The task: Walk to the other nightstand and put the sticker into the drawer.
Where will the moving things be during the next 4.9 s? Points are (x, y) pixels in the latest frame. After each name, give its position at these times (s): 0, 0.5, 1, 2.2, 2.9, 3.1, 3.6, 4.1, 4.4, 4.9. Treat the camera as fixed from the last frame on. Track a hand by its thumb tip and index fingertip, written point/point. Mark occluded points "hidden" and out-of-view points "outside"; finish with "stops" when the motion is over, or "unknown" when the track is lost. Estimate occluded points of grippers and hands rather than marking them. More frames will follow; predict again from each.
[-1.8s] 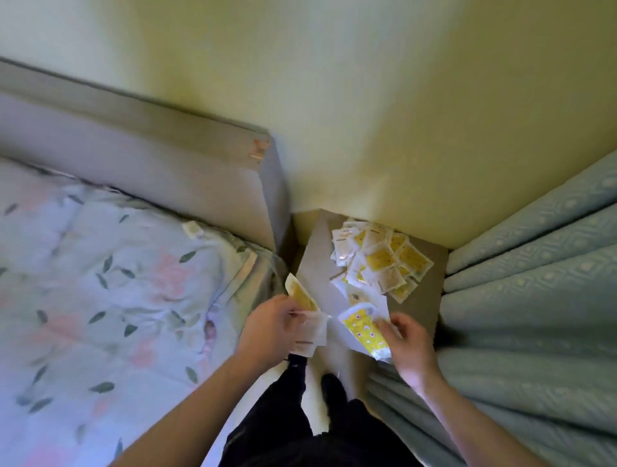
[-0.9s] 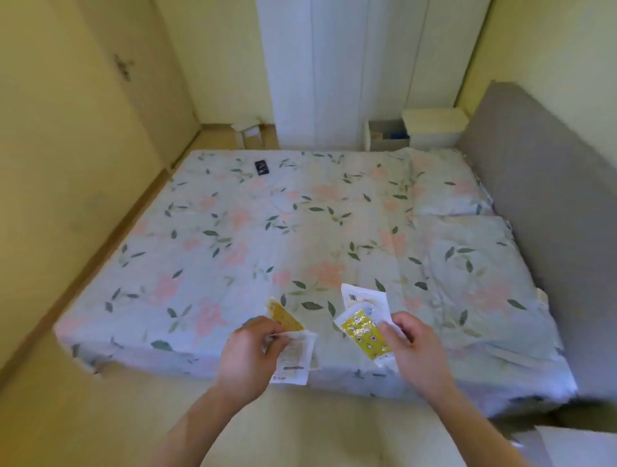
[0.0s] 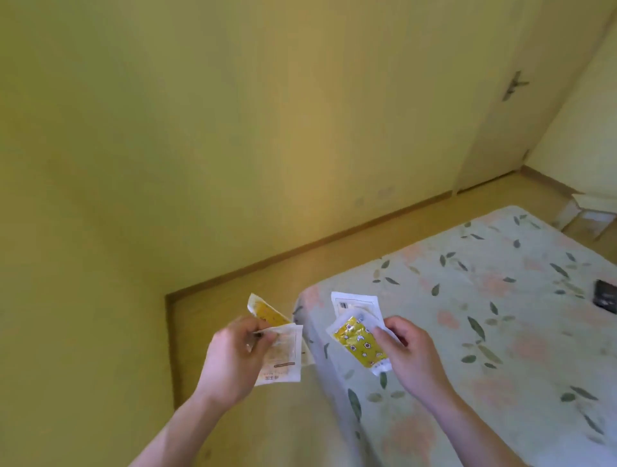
bunch of yellow sticker packets: (281, 347) (205, 225) (264, 150) (422, 95) (500, 83) (526, 81) (592, 79) outside outside outside
bunch of yellow sticker packets: (359, 336) (257, 212) (298, 158) (436, 110) (520, 89) (543, 89) (606, 88) outside outside outside
left hand: (273, 337)/(276, 343) (199, 221)/(200, 223) (259, 149)/(260, 147) (427, 91)/(427, 91) (504, 81)/(504, 79) (530, 79)/(529, 78) (597, 77)/(596, 76) outside outside outside
right hand: (378, 335)/(393, 355) (270, 212)/(273, 217) (307, 160)/(304, 163) (444, 110)/(439, 114) (529, 92)/(522, 93) (550, 91)/(542, 94) (615, 89)/(607, 93) outside outside outside

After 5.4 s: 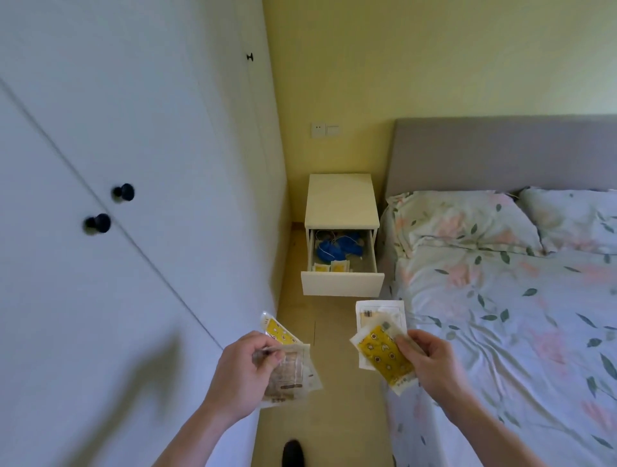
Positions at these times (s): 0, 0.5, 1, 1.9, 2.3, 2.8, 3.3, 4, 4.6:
bunch of yellow sticker packets: (286, 366) (301, 246) (313, 212) (316, 243) (315, 240) (308, 246) (314, 244) (324, 253) (320, 249)
bunch of yellow sticker packets: (383, 348) (364, 230) (361, 199) (335, 241) (336, 240) (320, 242) stops
left hand: (280, 352)/(282, 356) (299, 237)/(299, 237) (311, 208)/(311, 206) (315, 242)/(315, 241) (314, 239)/(314, 238) (306, 245)/(307, 244) (313, 243)/(314, 242) (322, 250)/(324, 249) (318, 247)/(321, 244)
right hand: (396, 336)/(391, 343) (383, 241)/(379, 246) (372, 216)/(369, 223) (344, 258)/(342, 260) (348, 258)/(345, 262) (330, 261)/(328, 262) (327, 259)/(328, 262) (344, 254)/(345, 256) (339, 261)/(340, 259)

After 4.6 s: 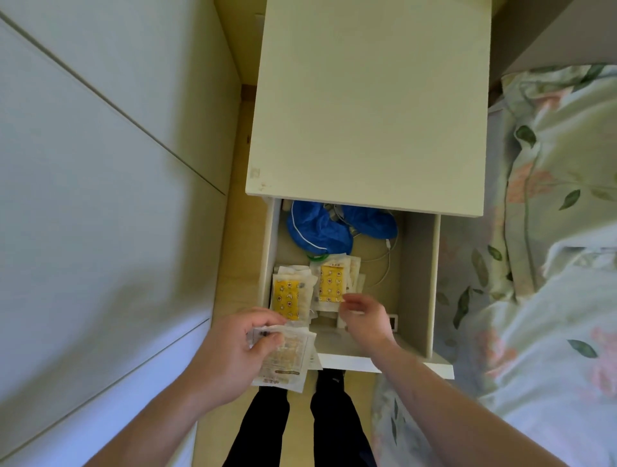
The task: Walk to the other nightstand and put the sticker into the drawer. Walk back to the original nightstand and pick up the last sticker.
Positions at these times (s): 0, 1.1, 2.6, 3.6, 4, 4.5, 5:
bunch of yellow sticker packets: (285, 358) (283, 313) (315, 302) hidden hidden hidden hidden
left hand: (280, 332)/(291, 329) (263, 289)/(274, 294) (306, 303)/(319, 277) unknown
right hand: (341, 306)/(343, 294) (349, 300)/(347, 290) (407, 333)/(394, 310) unknown

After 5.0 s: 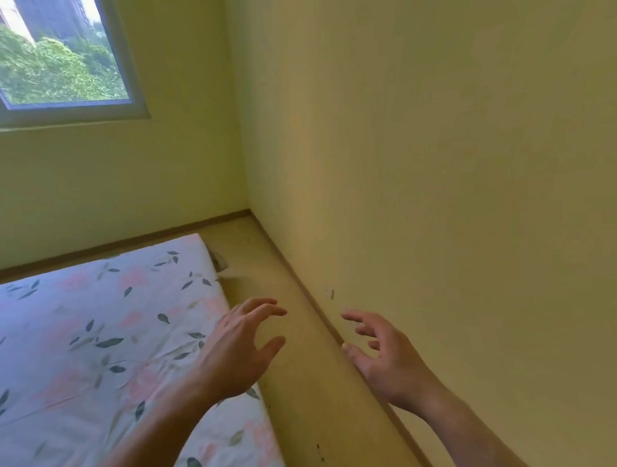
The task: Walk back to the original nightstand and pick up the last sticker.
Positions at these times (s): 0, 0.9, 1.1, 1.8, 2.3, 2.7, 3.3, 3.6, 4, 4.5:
left hand: (285, 338)/(287, 310) (223, 199)/(219, 185) (221, 168)/(217, 156) (179, 141)/(173, 132) (157, 116)/(152, 110) (126, 111)/(119, 107) (44, 122)/(33, 115) outside outside outside
right hand: (341, 347)/(338, 317) (265, 181)/(257, 168) (253, 159)/(247, 147) (204, 123)/(195, 116) (177, 107)/(170, 101) (141, 104)/(132, 98) (49, 107)/(36, 102) outside outside outside

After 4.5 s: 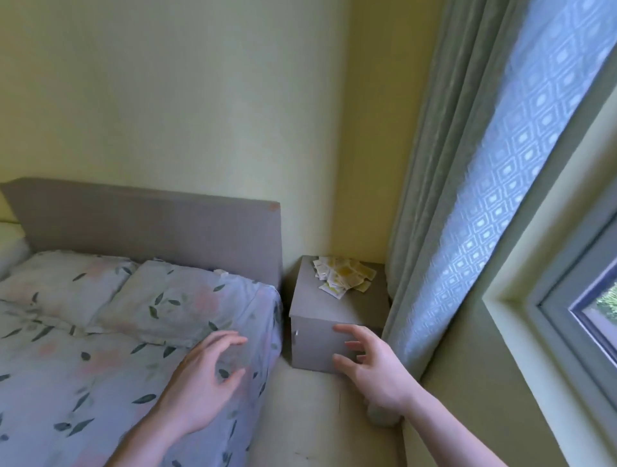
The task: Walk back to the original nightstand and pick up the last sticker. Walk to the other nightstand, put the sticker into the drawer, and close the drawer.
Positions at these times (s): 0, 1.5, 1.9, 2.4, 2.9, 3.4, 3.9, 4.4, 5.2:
single yellow sticker packet: hidden hidden hidden (333, 267) (330, 257) (318, 259) (316, 250) (304, 245) (211, 360)
bunch of white and yellow sticker packets: hidden (353, 271) (353, 271) (352, 276) (364, 261) (363, 270) (361, 259) (342, 246) (245, 303)
left hand: (242, 373)/(248, 349) (348, 261)/(341, 258) (341, 266)/(335, 264) (339, 267)/(338, 267) (325, 258)/(324, 256) (314, 258)/(311, 258) (310, 250)/(306, 248) (291, 245)/(294, 244) (193, 376)/(200, 378)
right hand: (335, 360)/(333, 332) (366, 278)/(369, 274) (354, 280)/(357, 278) (350, 284)/(352, 282) (372, 263)/(371, 266) (365, 273)/(370, 272) (361, 264)/(365, 262) (340, 253)/(341, 251) (250, 311)/(248, 309)

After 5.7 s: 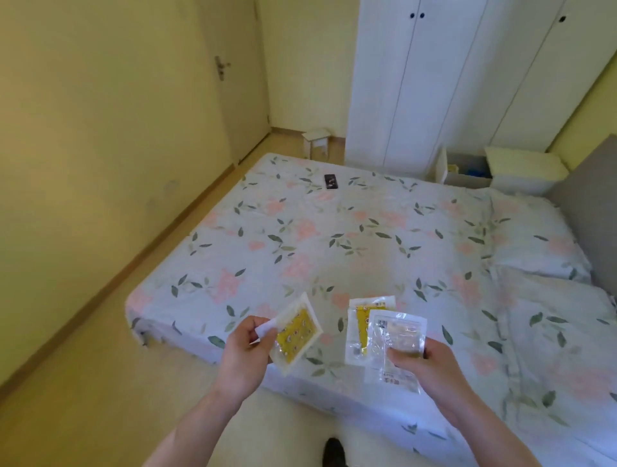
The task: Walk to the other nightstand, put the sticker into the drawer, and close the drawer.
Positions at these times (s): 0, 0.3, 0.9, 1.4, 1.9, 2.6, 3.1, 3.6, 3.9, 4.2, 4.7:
single yellow sticker packet: (294, 333) (194, 298) outside outside outside (64, 125) (129, 98) (181, 85) (216, 78) (242, 70) (280, 62)
bunch of white and yellow sticker packets: (390, 344) (282, 280) (56, 239) (34, 207) (18, 158) (89, 136) (156, 108) (195, 87) (226, 85) (255, 77) (294, 67)
left hand: (269, 329)/(272, 333) (175, 300)/(179, 302) outside outside outside (58, 123)/(60, 124) (123, 98)/(124, 100) (176, 83)/(176, 85) (211, 75)/(214, 74) (238, 67)/(242, 66) (276, 61)/(278, 62)
right hand: (384, 355)/(383, 343) (286, 291)/(285, 282) (59, 243)/(56, 242) (32, 212)/(34, 210) (16, 159)/(19, 159) (84, 137)/(90, 136) (153, 109)/(156, 109) (192, 87)/(195, 87) (223, 84)/(226, 85) (252, 76)/(255, 78) (292, 67)/(294, 67)

